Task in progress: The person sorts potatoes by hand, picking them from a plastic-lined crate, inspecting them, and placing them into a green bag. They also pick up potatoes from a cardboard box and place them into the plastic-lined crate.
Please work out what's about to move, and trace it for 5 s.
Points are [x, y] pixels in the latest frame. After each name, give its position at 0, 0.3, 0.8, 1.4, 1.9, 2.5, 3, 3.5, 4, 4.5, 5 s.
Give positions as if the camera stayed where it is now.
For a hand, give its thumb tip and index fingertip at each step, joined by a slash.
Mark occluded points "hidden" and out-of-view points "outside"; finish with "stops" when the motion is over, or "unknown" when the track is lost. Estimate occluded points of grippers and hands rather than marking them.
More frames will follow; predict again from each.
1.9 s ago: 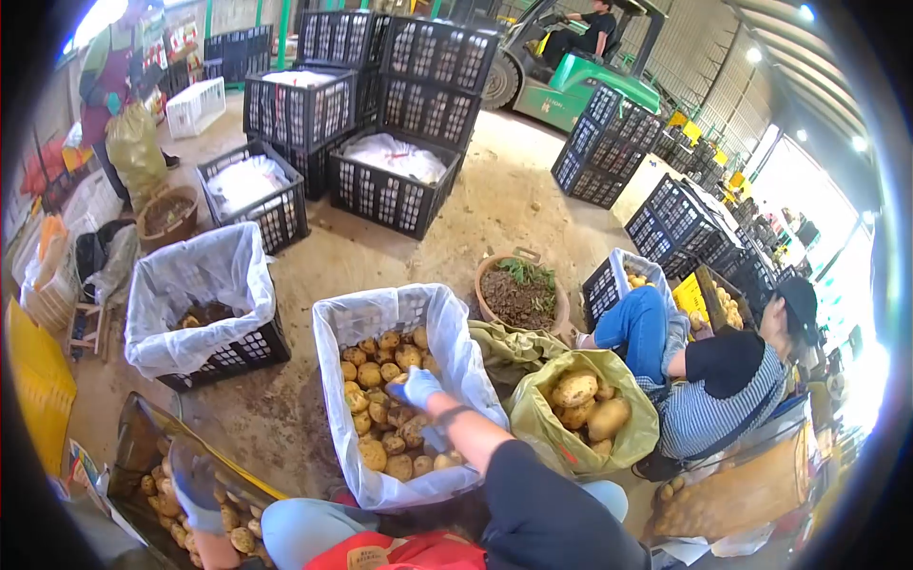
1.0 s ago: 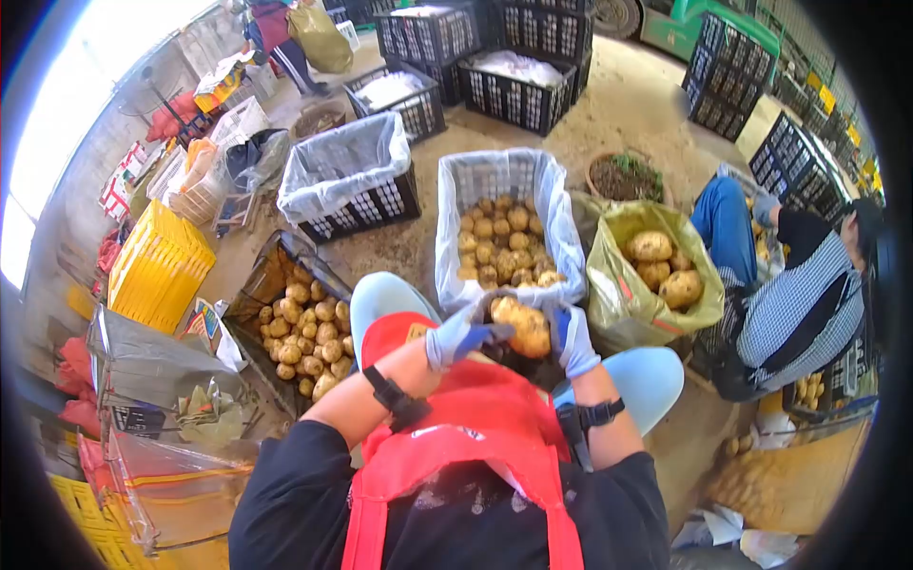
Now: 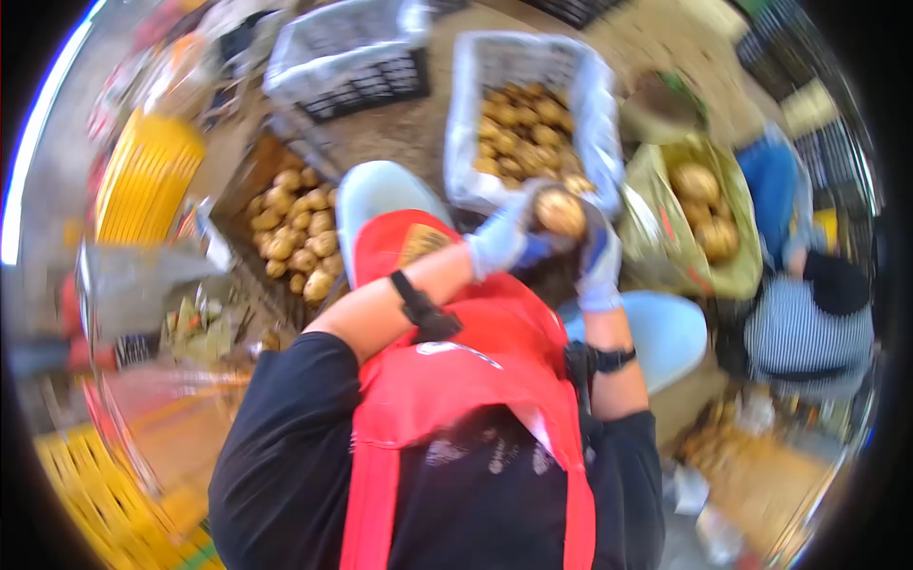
large oblong potato: [559, 214] [229, 178] hidden hidden hidden hidden hidden hidden hidden hidden hidden
oval yellow potato: hidden hidden hidden hidden [554, 106] [555, 112] [580, 186] [564, 205] [559, 217] hidden hidden
left hand: [562, 217]/[569, 193] [231, 204]/[218, 163] [82, 438]/[81, 430] [174, 98]/[182, 81] [554, 122]/[545, 103] [561, 107]/[560, 108] [553, 196]/[554, 175] [546, 181]/[548, 174] [567, 216]/[564, 195] [290, 216]/[283, 213] [535, 83]/[527, 82]
right hand: [584, 220]/[579, 204] [561, 180]/[559, 160] [530, 147]/[525, 146] [577, 225]/[557, 191] [609, 230]/[607, 193] [603, 219]/[613, 195] [589, 191]/[581, 176] [580, 212]/[581, 193] [582, 216]/[584, 203] [544, 240]/[543, 236] [575, 206]/[583, 190]

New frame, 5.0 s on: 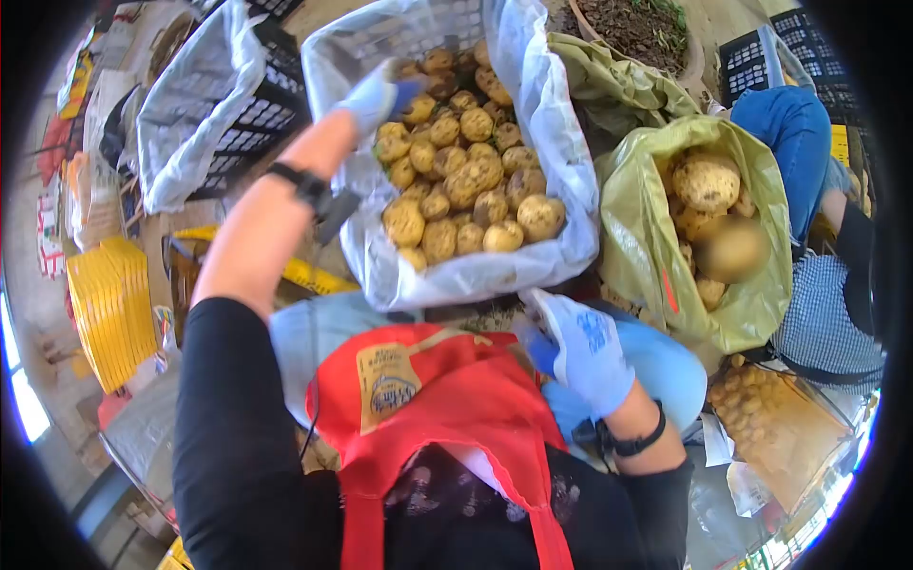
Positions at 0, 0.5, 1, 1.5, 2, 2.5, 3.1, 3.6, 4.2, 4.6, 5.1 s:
round yellow potato: [417, 107] [468, 78] [506, 334] [222, 317] hidden hidden hidden hidden hidden hidden hidden
dirt-spotted yellow potato: hidden hidden hidden hidden hidden [505, 112] [519, 375] [515, 376] [223, 330] hidden hidden
left hand: [425, 81]/[416, 73] [464, 64]/[474, 71] [521, 370]/[508, 296] [229, 331]/[226, 322] [436, 99]/[432, 81] [502, 97]/[519, 118] [491, 397]/[499, 335] [520, 400]/[522, 347] [224, 330]/[226, 328] [407, 91]/[400, 94] [422, 72]/[421, 68]
right hand: [526, 327]/[536, 300] [551, 312]/[564, 273] [525, 346]/[539, 314] [525, 355]/[524, 340] [556, 341]/[562, 310] [570, 313]/[585, 277] [515, 410]/[521, 350] [507, 404]/[512, 357] [531, 365]/[522, 360] [547, 330]/[554, 299] [559, 298]/[564, 265]

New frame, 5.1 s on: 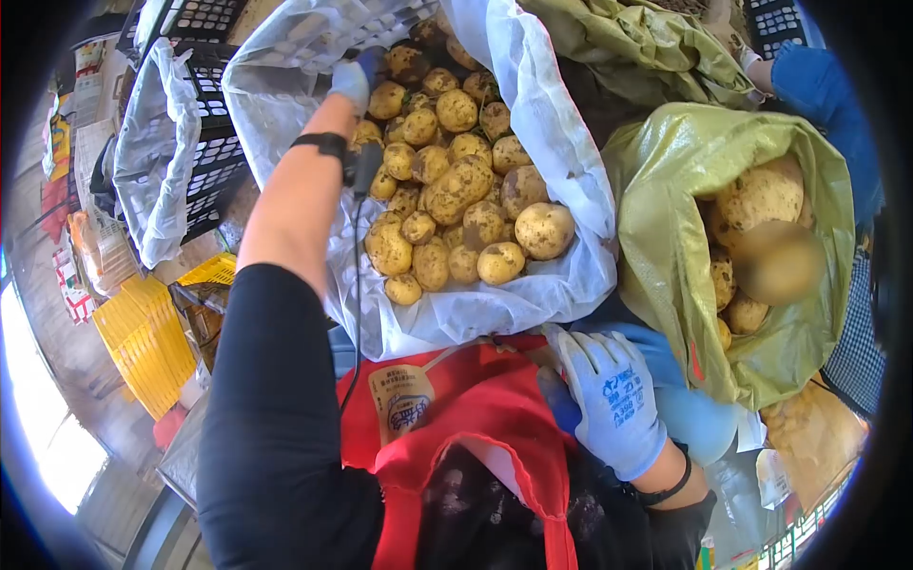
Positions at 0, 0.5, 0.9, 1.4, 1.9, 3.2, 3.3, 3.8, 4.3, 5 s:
dirt-spotted round potato: hidden [523, 353] [567, 437] [573, 385] [588, 455] [208, 547] [194, 545] hidden hidden hidden
small yellow potato: hidden hidden hidden [401, 160] [392, 155] [232, 544] [205, 538] hidden hidden hidden
left hand: [381, 57]/[382, 51] [518, 356]/[532, 330] [391, 162]/[385, 137] [404, 113]/[412, 100] [380, 146]/[383, 127] [207, 554]/[200, 542] [193, 553]/[187, 545] [146, 484]/[140, 466] [302, 246]/[310, 194] [447, 138]/[439, 99]
right hand: [554, 374]/[561, 334] [513, 433]/[570, 356] [570, 439]/[552, 421] [569, 395]/[563, 354] [641, 428]/[566, 426] [521, 366]/[515, 334] [486, 396]/[485, 360] [481, 439]/[469, 416] [537, 413]/[546, 392] [565, 405]/[577, 366]

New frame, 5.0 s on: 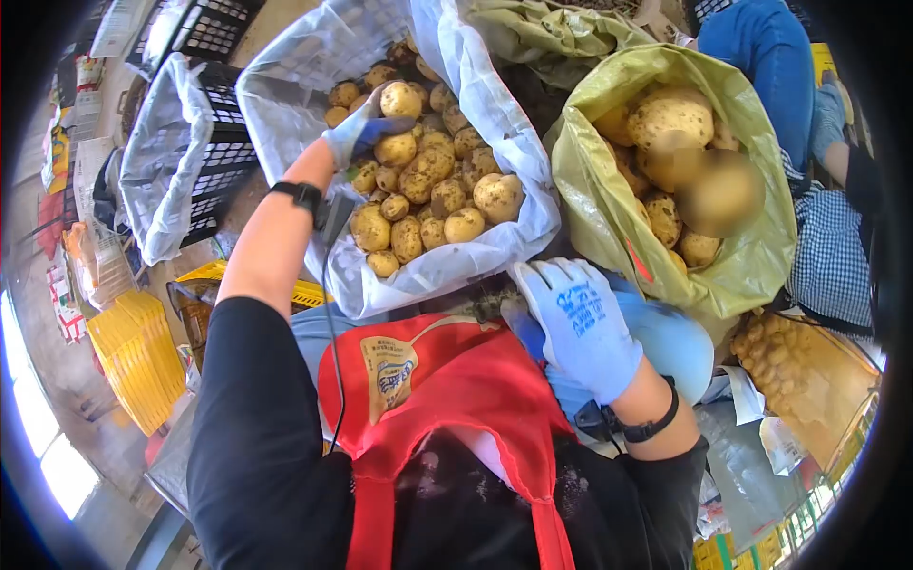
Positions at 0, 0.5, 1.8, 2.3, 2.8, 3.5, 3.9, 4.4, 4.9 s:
oval yellow potato: [401, 101] [456, 336] [496, 400] [482, 392] [237, 400] hidden hidden hidden hidden
round yellow potato: [395, 147] [453, 397] [484, 441] [479, 427] [290, 433] hidden hidden hidden hidden
mud-patched yellow potato: hidden hidden hidden hidden hidden hidden hidden [471, 349] [479, 377]
left hand: [412, 121]/[407, 97] [427, 364]/[473, 320] [499, 433]/[500, 368] [493, 413]/[481, 360] [250, 435]/[241, 386] [198, 211]/[204, 180] [371, 158]/[364, 137] [451, 370]/[466, 317] [475, 424]/[484, 369]
right hand: [521, 310]/[525, 269] [486, 323]/[494, 309] [533, 382]/[523, 355] [500, 392]/[514, 357] [478, 374]/[480, 360] [515, 344]/[495, 321] [499, 314]/[497, 273] [467, 339]/[455, 320] [519, 320]/[514, 307]

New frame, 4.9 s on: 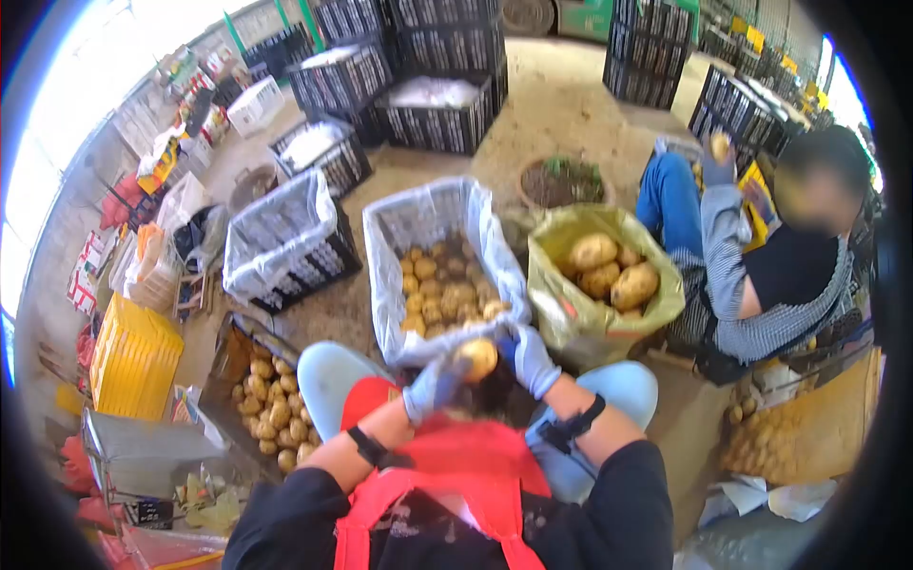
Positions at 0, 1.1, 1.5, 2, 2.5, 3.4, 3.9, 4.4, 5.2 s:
mud-patched yellow potato: [475, 359] [477, 348] [481, 360] [295, 319] hidden hidden hidden hidden hidden
smooth round potato: hidden hidden hidden hidden hidden [454, 274] [469, 364] [483, 372] [476, 361]
left hand: [471, 357]/[479, 344] [467, 355]/[468, 333] [469, 358]/[455, 331] [291, 320]/[288, 301] [372, 235]/[375, 234] [453, 290]/[458, 264] [460, 379]/[464, 348] [481, 392]/[479, 351] [477, 372]/[477, 336]
right hand: [501, 330]/[499, 330] [485, 362]/[483, 333] [476, 367]/[479, 349] [482, 374]/[481, 368] [482, 337]/[485, 323] [484, 332]/[491, 310] [460, 370]/[467, 352] [498, 337]/[497, 342] [482, 352]/[488, 339]

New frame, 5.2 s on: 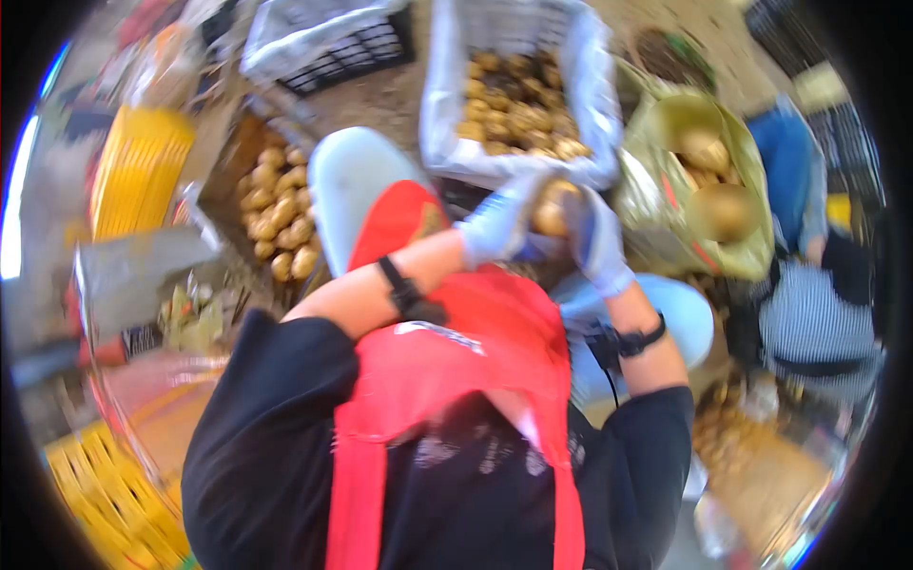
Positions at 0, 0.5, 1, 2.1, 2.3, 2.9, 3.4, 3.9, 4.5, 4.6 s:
smooth round potato: [555, 208] [269, 182] hidden hidden hidden hidden hidden hidden hidden hidden
large muddy potato: hidden hidden hidden hidden hidden hidden [574, 102] [556, 212] [567, 194] [573, 196]
small golden potato: hidden hidden hidden hidden hidden hidden [544, 123] [524, 247] [548, 238] [549, 237]
left hand: [561, 228]/[569, 179] [275, 181]/[272, 169] [336, 242]/[336, 238] [335, 57]/[334, 44] [497, 50]/[487, 42] [483, 67]/[490, 53] [564, 103]/[584, 97] [545, 215]/[556, 205] [572, 216]/[574, 178] [574, 219]/[576, 177]
right hand: [565, 201]/[571, 185] [543, 210]/[532, 202] [513, 223]/[523, 237] [547, 228]/[561, 226] [561, 213]/[570, 195] [578, 190]/[583, 175] [576, 153]/[597, 130] [578, 186]/[582, 174] [592, 187]/[591, 177] [579, 196]/[591, 179]

